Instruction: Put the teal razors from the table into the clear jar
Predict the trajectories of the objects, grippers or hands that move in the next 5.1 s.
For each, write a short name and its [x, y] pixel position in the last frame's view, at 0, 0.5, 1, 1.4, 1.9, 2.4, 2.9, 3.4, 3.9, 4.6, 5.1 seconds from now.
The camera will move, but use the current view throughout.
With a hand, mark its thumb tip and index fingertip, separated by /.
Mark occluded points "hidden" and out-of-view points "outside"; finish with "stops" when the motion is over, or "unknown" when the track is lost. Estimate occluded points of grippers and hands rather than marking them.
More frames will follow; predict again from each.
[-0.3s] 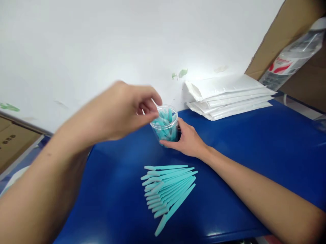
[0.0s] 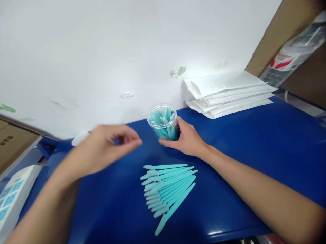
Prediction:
teal razor: [166, 166] [148, 155] [151, 112] hidden hidden hidden hidden hidden hidden hidden hidden
teal razor: [170, 170] [170, 170] [170, 170] [170, 170] [142, 156] [155, 117] hidden hidden hidden hidden hidden
teal razor: hidden hidden hidden [162, 173] [162, 173] [162, 173] [163, 172] [153, 163] [145, 112] hidden hidden
teal razor: hidden hidden hidden hidden hidden hidden hidden [170, 169] [170, 169] [163, 165] [144, 99]
left hand: [141, 142]/[139, 141] [131, 156]/[133, 155] [143, 91]/[142, 96] [149, 166]/[150, 165] [120, 149]/[122, 144] [158, 110]/[159, 110] [144, 174]/[147, 173] [136, 167]/[134, 167] [150, 110]/[152, 108] [145, 166]/[145, 167] [138, 82]/[138, 83]

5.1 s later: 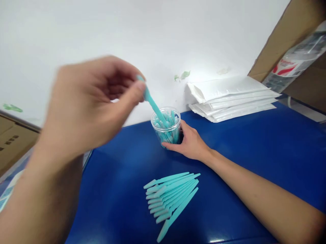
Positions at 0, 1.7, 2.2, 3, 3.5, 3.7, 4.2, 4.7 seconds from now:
teal razor: [166, 179] [146, 110] hidden hidden hidden hidden hidden hidden
teal razor: hidden [168, 182] [168, 182] [168, 182] [168, 182] [168, 181] [165, 175] hidden
left hand: [147, 86]/[146, 87] [153, 104]/[152, 109] [154, 184]/[153, 185] unknown

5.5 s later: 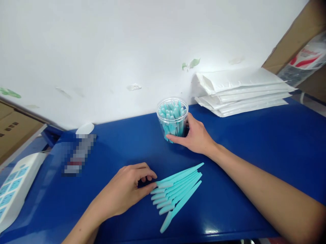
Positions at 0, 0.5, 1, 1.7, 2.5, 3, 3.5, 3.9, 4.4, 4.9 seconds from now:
teal razor: [172, 178] [162, 165] [167, 100] hidden hidden hidden hidden hidden hidden hidden
teal razor: hidden [175, 181] [175, 181] [175, 181] [175, 181] [175, 181] [174, 171] [167, 167] [164, 163] [148, 103]
left hand: [155, 182]/[157, 182] [140, 169]/[139, 170] [171, 82]/[174, 82] [163, 180]/[165, 178] unknown

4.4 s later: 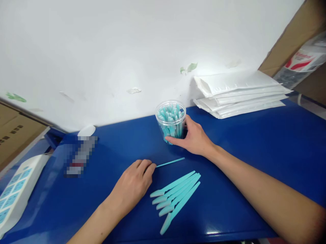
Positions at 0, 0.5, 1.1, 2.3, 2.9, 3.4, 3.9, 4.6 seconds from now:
teal razor: [163, 165] [146, 108] hidden hidden hidden hidden hidden hidden
teal razor: [173, 184] [173, 184] [173, 184] [160, 105] hidden hidden hidden hidden
teal razor: [175, 188] [175, 188] [175, 188] [175, 188] [175, 188] [161, 161] hidden hidden
left hand: [149, 173]/[156, 167] [142, 92]/[146, 99] [152, 175]/[158, 156] [157, 80]/[157, 83] [154, 198]/[158, 195] [134, 170]/[136, 166] unknown

